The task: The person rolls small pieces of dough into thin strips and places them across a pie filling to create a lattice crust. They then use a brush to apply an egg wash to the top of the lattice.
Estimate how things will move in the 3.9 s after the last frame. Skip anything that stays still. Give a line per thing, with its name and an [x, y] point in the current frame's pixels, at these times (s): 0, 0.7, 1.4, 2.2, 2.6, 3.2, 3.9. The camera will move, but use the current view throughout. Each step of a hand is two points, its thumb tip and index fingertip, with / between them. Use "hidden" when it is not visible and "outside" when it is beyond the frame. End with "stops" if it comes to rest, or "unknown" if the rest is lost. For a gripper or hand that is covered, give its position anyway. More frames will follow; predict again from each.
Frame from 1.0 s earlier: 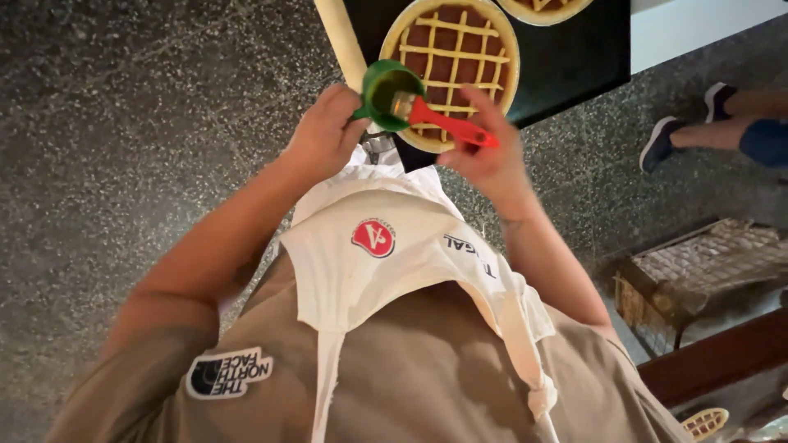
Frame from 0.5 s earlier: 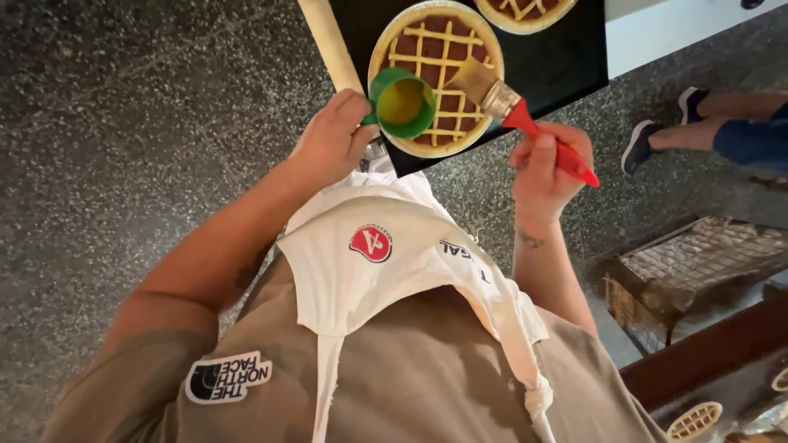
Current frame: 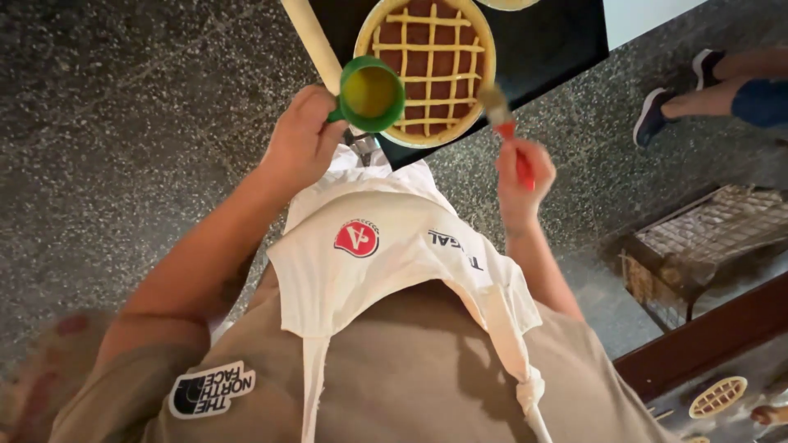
green plastic cup: [371, 95] [389, 92] [486, 116] [351, 171] [392, 168] [671, 179] [678, 324]
red-handled pastry brush: [507, 133] [584, 145] [712, 46] [525, 19] [748, 46] [715, 192] [709, 292]
left hand: [344, 117]/[336, 115] [367, 117]/[353, 118] [471, 154]/[470, 159] [346, 212]/[352, 220] [379, 214]/[381, 220] [642, 224]/[631, 221] [683, 359]/[685, 354]
right hand: [510, 139]/[506, 144] [589, 159]/[588, 156] [733, 54]/[732, 52] [547, 17]/[547, 21] [777, 45]/[772, 46] outside outside

